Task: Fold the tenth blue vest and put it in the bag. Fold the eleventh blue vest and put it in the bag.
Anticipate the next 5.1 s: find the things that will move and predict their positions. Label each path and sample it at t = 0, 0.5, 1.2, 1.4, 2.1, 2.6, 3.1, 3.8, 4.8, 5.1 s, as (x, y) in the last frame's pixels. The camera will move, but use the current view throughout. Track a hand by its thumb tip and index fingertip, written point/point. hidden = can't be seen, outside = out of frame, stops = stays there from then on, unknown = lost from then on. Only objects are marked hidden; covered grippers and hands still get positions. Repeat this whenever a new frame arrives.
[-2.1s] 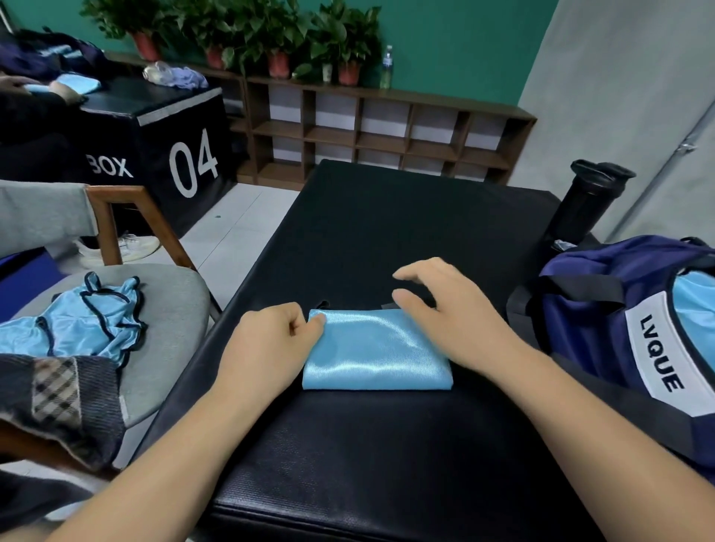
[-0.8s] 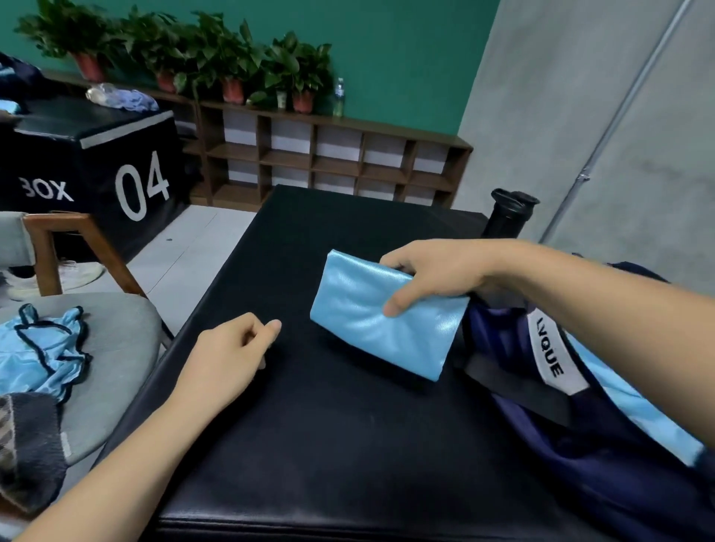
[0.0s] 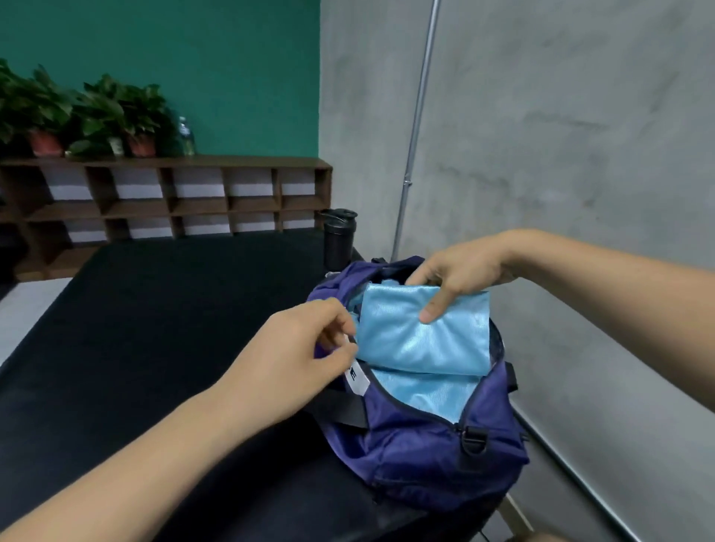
light blue sports vest: (425, 331) (436, 325) (421, 299) (422, 297) (412, 299) (402, 309) stops
left hand: (353, 350)/(352, 343) (438, 380)/(439, 374) (414, 311)/(411, 289) (419, 313)/(420, 280) (425, 306)/(418, 283) (346, 312)/(347, 302) (41, 434)/(51, 424) outside outside outside
right hand: (424, 321)/(409, 317) (413, 318)/(408, 313) (427, 260)/(416, 239) (441, 256)/(438, 256) (421, 252)/(429, 254) (347, 275)/(343, 274) (135, 408)/(130, 408) (45, 467)/(45, 452) (45, 469)/(43, 456) (46, 477)/(37, 462)

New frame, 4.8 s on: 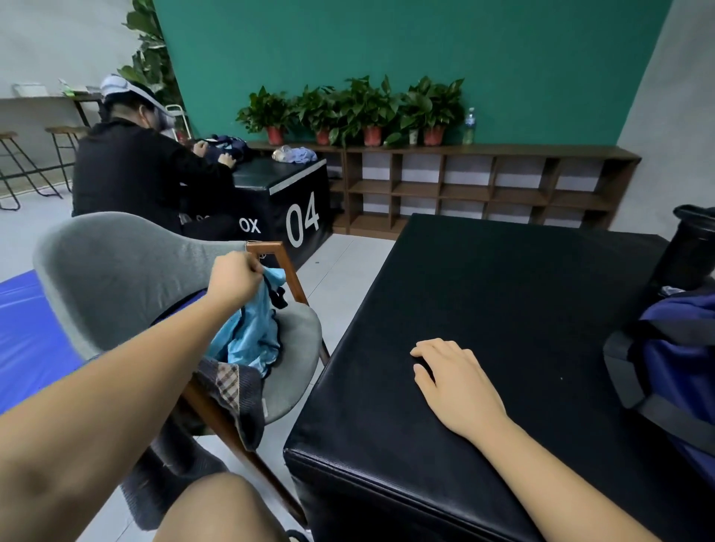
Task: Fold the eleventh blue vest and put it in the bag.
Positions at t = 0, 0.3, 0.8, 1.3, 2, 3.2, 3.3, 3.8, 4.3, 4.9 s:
light blue sports vest: (248, 326) (265, 302) (346, 314) hidden hidden hidden hidden hidden hidden hidden
left hand: (249, 276)/(261, 280) (265, 218)/(277, 218) (365, 101)/(390, 103) unknown
right hand: (420, 365)/(414, 355) (425, 371)/(417, 357) (512, 294)/(504, 280) outside unknown

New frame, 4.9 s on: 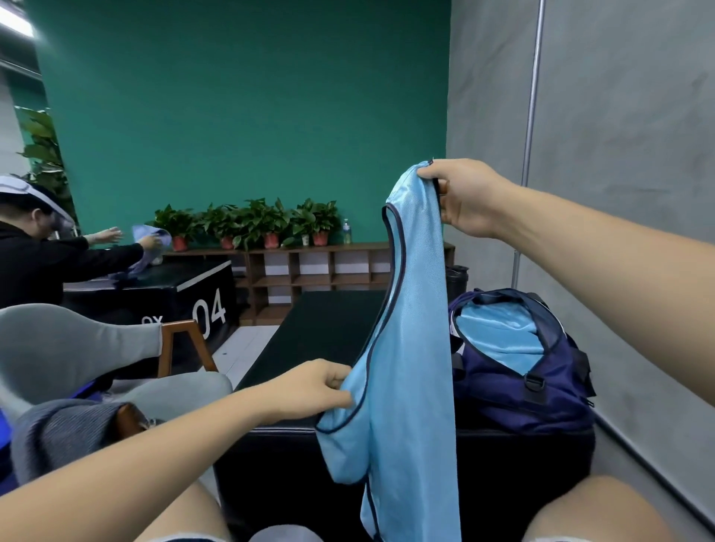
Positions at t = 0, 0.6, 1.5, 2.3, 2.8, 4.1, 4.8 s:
light blue sports vest: (408, 374) (387, 370) (335, 341) (309, 322) (313, 315) (332, 371) (330, 390)
left hand: (347, 403)/(360, 404) (257, 358)/(260, 353) (196, 163)/(188, 160) (137, 116)/(136, 84) (150, 115)/(148, 81) (271, 271)/(269, 262) (282, 305)/(279, 301)
right hand: (419, 175)/(418, 175) (436, 172)/(429, 172) (441, 127)/(441, 137) (446, 102)/(452, 110) (444, 94)/(442, 106) (386, 263)/(390, 262) (376, 301)/(384, 299)

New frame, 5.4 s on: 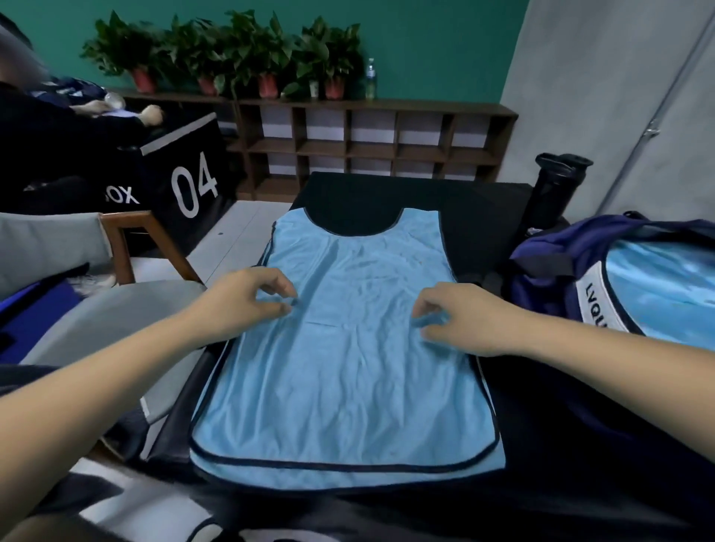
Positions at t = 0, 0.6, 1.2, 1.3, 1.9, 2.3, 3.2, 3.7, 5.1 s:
left hand: (291, 309)/(292, 301) (264, 483)/(264, 466) (223, 470)/(226, 463) (223, 478)/(229, 469) (200, 483)/(205, 477) (268, 508)/(274, 469) (306, 481)/(313, 474) (227, 495)/(235, 490) (282, 266)/(282, 263)
right hand: (423, 332)/(417, 319) (474, 477)/(479, 464) (492, 449)/(501, 455) (502, 442)/(506, 447) (500, 492)/(508, 476) (452, 498)/(458, 462) (522, 442)/(503, 436) (546, 467)/(521, 471) (429, 266)/(432, 272)

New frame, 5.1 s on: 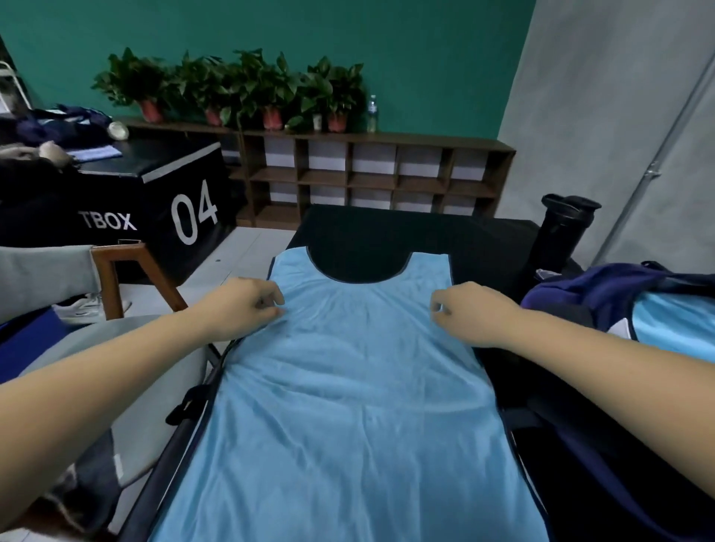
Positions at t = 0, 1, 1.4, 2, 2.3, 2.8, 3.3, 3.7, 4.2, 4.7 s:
light blue sports vest: (357, 391) (359, 368) (359, 359) (360, 374) (361, 438) (352, 472) (353, 480) (352, 452) (338, 436) (353, 394)
left hand: (280, 309)/(280, 305) (294, 257)/(283, 251) (295, 230)/(285, 227) (279, 219)/(279, 217) (247, 278)/(241, 280) (184, 539)/(187, 539) outside/(192, 534) (211, 421)/(189, 416) (245, 361)/(222, 367) (308, 296)/(296, 296)
right hand: (436, 312)/(440, 318) (430, 267)/(436, 251) (437, 248)/(444, 244) (460, 243)/(460, 236) (496, 310)/(491, 304) outside outside (586, 523)/(509, 492) (501, 535)/(476, 527) (450, 511)/(410, 461)

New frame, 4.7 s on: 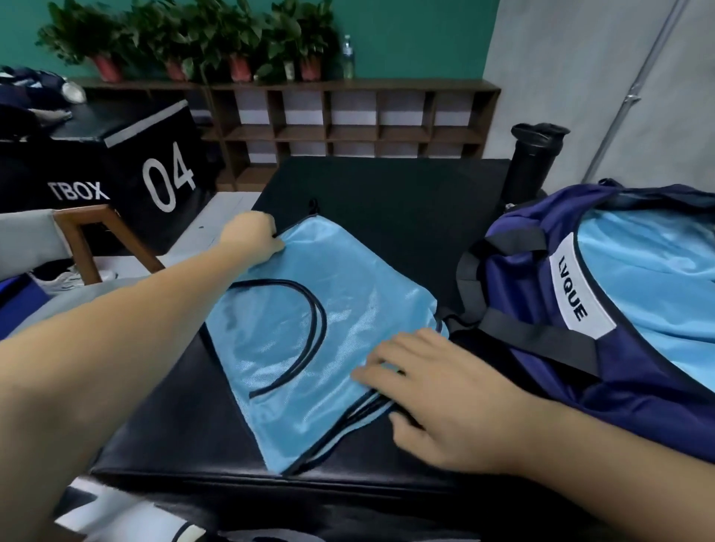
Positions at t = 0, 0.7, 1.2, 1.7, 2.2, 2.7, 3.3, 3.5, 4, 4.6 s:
light blue sports vest: (318, 330) (322, 316) (328, 310) (320, 307) (332, 379) (333, 378) (326, 381) (324, 383) (325, 380) (315, 377)
left hand: (275, 244)/(264, 245) (312, 229)/(309, 222) (321, 347)/(327, 338) (272, 420)/(267, 404) (257, 382)/(245, 377) (256, 320)/(258, 321) (285, 343)/(275, 339) (300, 368)/(294, 369) (300, 366)/(323, 317) (258, 324)/(263, 301)
right hand: (397, 414)/(363, 377) (385, 405)/(387, 385) (427, 386)/(426, 375) (429, 371)/(429, 365) (422, 353)/(427, 355) (407, 318)/(412, 283) (396, 324)/(401, 328) (387, 354)/(400, 359) (387, 352)/(374, 311) (369, 358)/(363, 327)

